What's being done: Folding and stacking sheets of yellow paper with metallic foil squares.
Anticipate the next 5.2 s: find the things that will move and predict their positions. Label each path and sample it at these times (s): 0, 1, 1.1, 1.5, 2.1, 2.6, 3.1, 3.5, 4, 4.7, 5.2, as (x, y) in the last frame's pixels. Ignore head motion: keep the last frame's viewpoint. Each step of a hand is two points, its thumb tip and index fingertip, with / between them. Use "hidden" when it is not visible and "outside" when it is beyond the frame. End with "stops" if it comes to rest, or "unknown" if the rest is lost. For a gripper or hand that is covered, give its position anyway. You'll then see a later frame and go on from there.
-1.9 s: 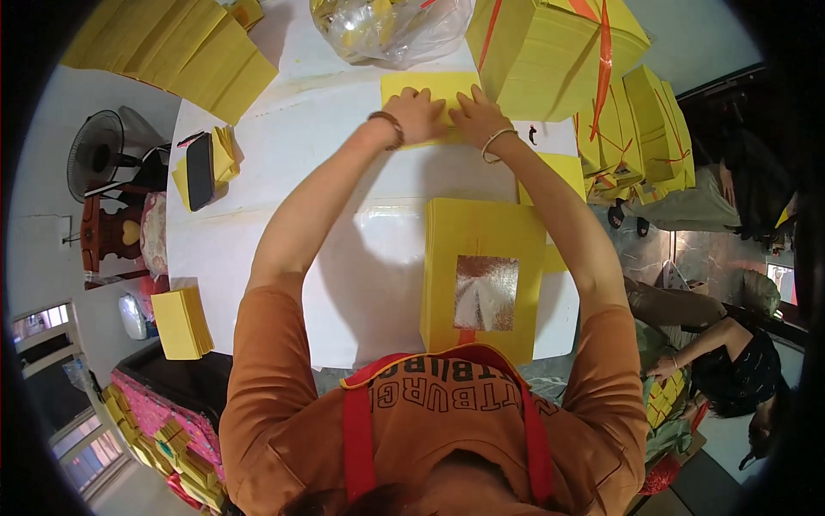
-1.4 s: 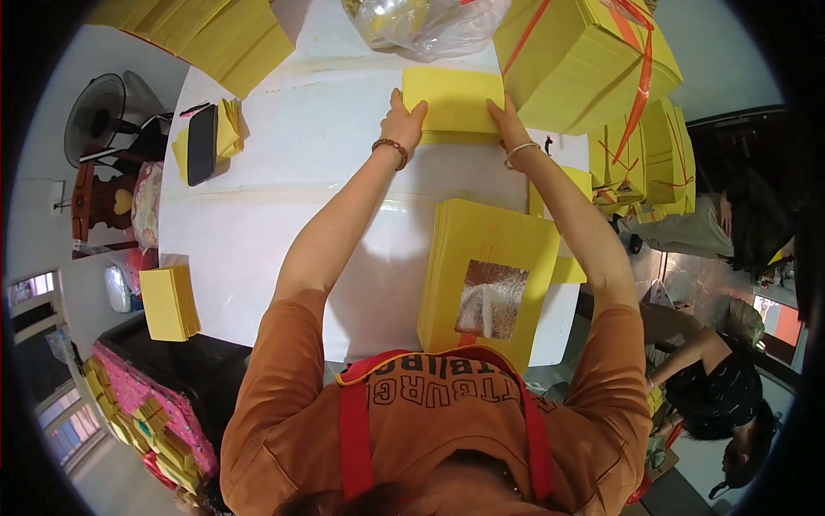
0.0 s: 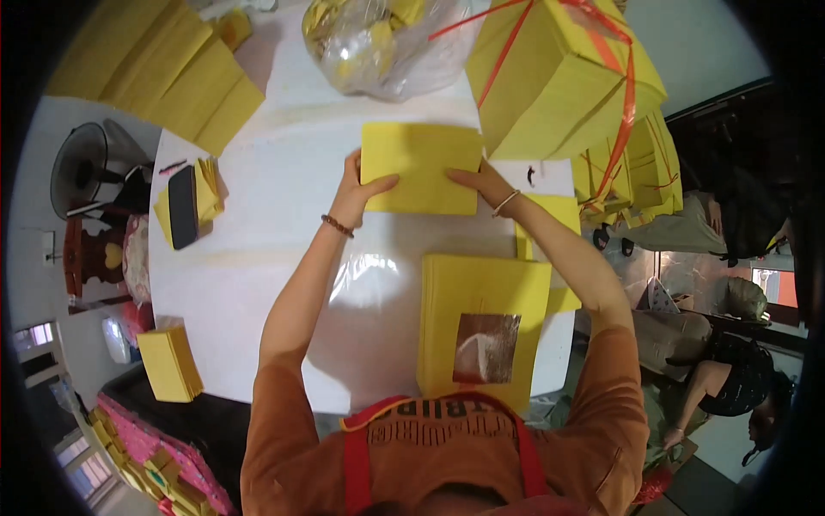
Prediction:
stack of folded yellow paper: (420, 168) (419, 145) (434, 143) (408, 157) (427, 146) (417, 152) stops
thick stack of yellow sheets with foil squares: (483, 335) (483, 335) (483, 335) (483, 335) (483, 335) (483, 335) (483, 330) (493, 350) stops
left hand: (401, 181)/(374, 145) (427, 185)/(449, 127) (433, 185)/(456, 130) (422, 195)/(427, 131) (429, 189)/(449, 121) (464, 277)/(446, 217) (412, 310)/(432, 292) (486, 385)/(488, 348) (459, 396)/(487, 368) (467, 383)/(465, 371) (459, 371)/(458, 366)
right hand: (446, 175)/(455, 140) (454, 134)/(465, 122) (460, 130)/(477, 106) (415, 175)/(428, 123) (484, 189)/(482, 142) (574, 288)/(570, 254) (538, 317)/(510, 294) (495, 348)/(494, 317) (493, 371)/(487, 348) (542, 355)/(508, 344) (547, 355)/(512, 329)

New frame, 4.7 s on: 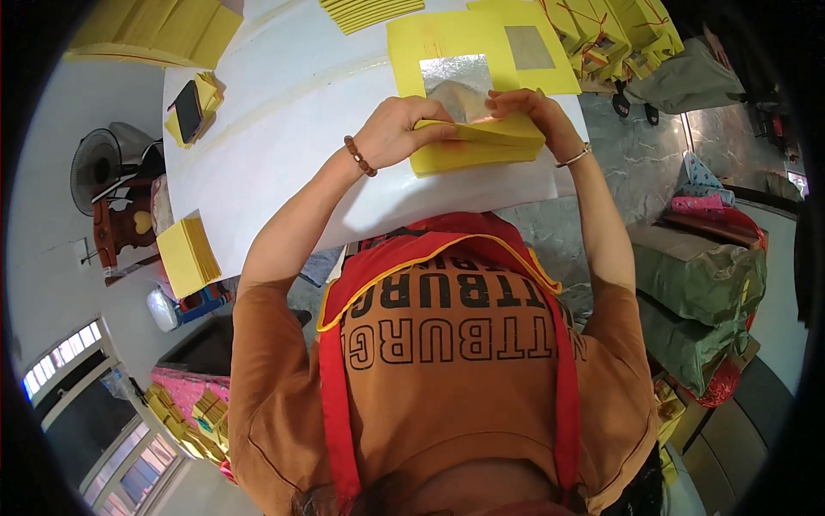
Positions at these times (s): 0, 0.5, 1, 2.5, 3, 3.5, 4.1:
left hand: (449, 134)/(446, 128) (439, 127)/(440, 129) (434, 115)/(435, 123) (438, 124)/(438, 133) (436, 131)/(436, 139) (450, 151)/(469, 134) (446, 156)/(459, 139)
right hand: (525, 93)/(491, 105) (530, 91)/(491, 91) (519, 132)/(494, 86) (505, 134)/(495, 100) (507, 128)/(498, 94) (508, 129)/(500, 117) (513, 130)/(502, 114)

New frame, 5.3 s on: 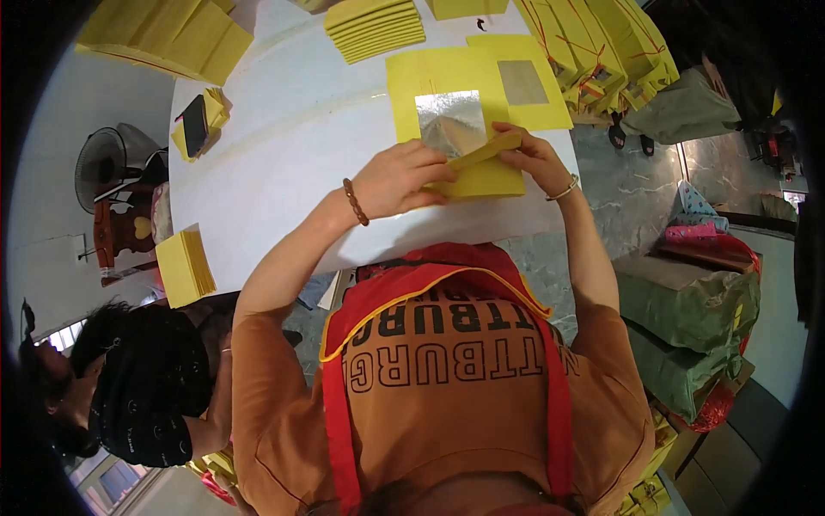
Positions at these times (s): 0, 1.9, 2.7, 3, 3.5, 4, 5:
thin bunch of yellow foil sheets: hidden (452, 120) (346, 214) (349, 190) (345, 195) stops
left hand: (440, 201)/(448, 175) (426, 157)/(442, 136) (327, 242)/(334, 232) (325, 206)/(322, 202) (317, 203)/(313, 203) (314, 198)/(299, 183) (348, 213)/(351, 192)
right hand: (502, 153)/(492, 129) (499, 154)/(487, 133) (382, 241)/(366, 228) (375, 199)/(379, 182) (368, 205)/(368, 180) (371, 204)/(373, 179) (341, 215)/(349, 178)

